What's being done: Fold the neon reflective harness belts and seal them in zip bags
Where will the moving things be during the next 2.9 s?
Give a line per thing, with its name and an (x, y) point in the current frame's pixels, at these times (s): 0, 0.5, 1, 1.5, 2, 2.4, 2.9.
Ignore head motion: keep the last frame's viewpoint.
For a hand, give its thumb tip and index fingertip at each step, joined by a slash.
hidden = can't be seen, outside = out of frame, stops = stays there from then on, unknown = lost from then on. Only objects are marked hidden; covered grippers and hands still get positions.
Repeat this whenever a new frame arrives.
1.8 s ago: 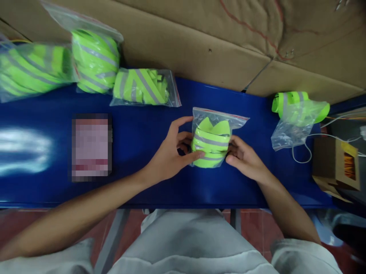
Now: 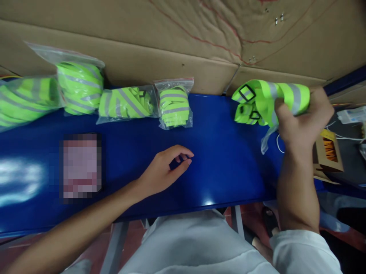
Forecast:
neon reflective harness with black buckle: (269, 102) (201, 160) (202, 164) (192, 158) (190, 156) (187, 156) (185, 153)
empty clear zip bag: (269, 137) (226, 173) (280, 119) (271, 129) stops
left hand: (191, 161)/(194, 156) (197, 169)/(195, 147) (200, 172)/(196, 150) (189, 156)/(189, 144) (168, 138)/(160, 121) (203, 190)/(206, 171) (197, 181)/(199, 167)
right hand: (275, 104)/(284, 99) (192, 219)/(198, 208) (249, 121)/(253, 118) (216, 153)/(214, 134) (224, 168)/(222, 156) (224, 180)/(217, 180) (219, 178)/(214, 183)

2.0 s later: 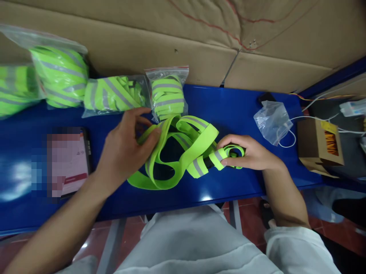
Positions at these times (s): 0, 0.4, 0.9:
left hand: (160, 132)/(152, 114) (198, 187)/(201, 166) (192, 177)/(194, 163)
right hand: (221, 163)/(218, 151) (220, 176)/(213, 176) (215, 173)/(210, 179)

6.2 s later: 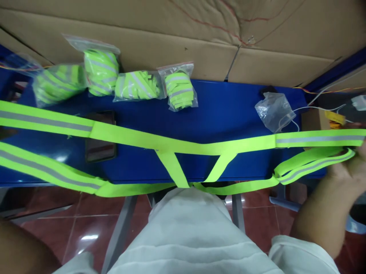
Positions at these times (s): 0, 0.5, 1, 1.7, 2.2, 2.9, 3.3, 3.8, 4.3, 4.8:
neon reflective harness with black buckle: hidden hidden hidden (204, 143) (205, 144) (205, 144) (203, 143) (198, 148) (193, 143) (183, 137)

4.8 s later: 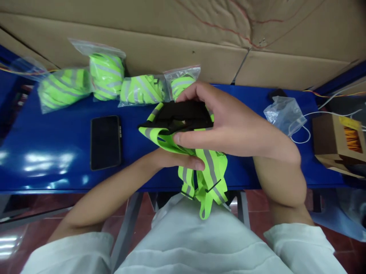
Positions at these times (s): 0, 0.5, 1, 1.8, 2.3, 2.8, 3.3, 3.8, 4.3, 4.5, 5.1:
neon reflective harness with black buckle: (196, 152) (196, 149) (207, 140) (191, 140) (187, 141) (189, 145) (194, 142) (203, 138) (196, 141) (195, 143) (191, 149)
right hand: (175, 137)/(179, 112) (189, 122)/(180, 107) (212, 99)/(197, 85) (192, 102)/(183, 92) (190, 116)/(202, 122) (193, 121)/(182, 96) (192, 108)/(195, 115) (202, 102)/(217, 113) (190, 113)/(186, 112) (191, 114)/(189, 120) (189, 137)/(194, 139)

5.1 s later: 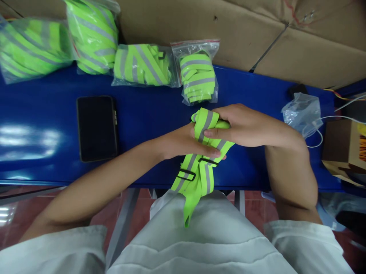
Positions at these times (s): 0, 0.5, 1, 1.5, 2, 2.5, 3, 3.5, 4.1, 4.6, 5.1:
neon reflective harness with black buckle: (205, 148) (216, 139) (224, 135) (219, 147) (213, 143) (211, 145) (222, 140) (223, 143) (213, 142) (210, 146) (221, 146)
left hand: (225, 159)/(226, 146) (233, 163)/(230, 152) (228, 168)/(228, 155) (225, 165)/(226, 159) (221, 158)/(217, 157) (221, 157)/(217, 157) (227, 159)/(225, 158) (228, 166)/(228, 168) (227, 157)/(227, 160) (223, 160)/(226, 162) (232, 157)/(231, 155)
right hand: (203, 135)/(208, 136) (215, 123)/(217, 129) unknown

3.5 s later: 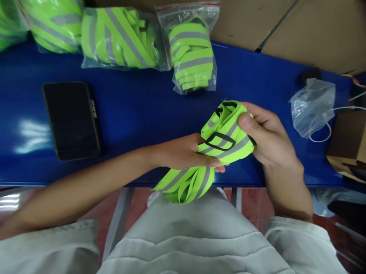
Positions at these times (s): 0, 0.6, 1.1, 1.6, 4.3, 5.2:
neon reflective harness with black buckle: (220, 141) (209, 140) (206, 143) (218, 144) (283, 107) (251, 128)
left hand: (225, 167)/(225, 168) (224, 157)/(224, 160) (220, 160)/(223, 161) (230, 159)/(229, 154) (228, 155)/(216, 160) (225, 146)/(223, 118)
right hand: (237, 113)/(223, 109) (209, 153)/(206, 111) (202, 144)/(202, 116) (224, 125)/(222, 118) outside/(309, 70) (269, 111)/(257, 115)

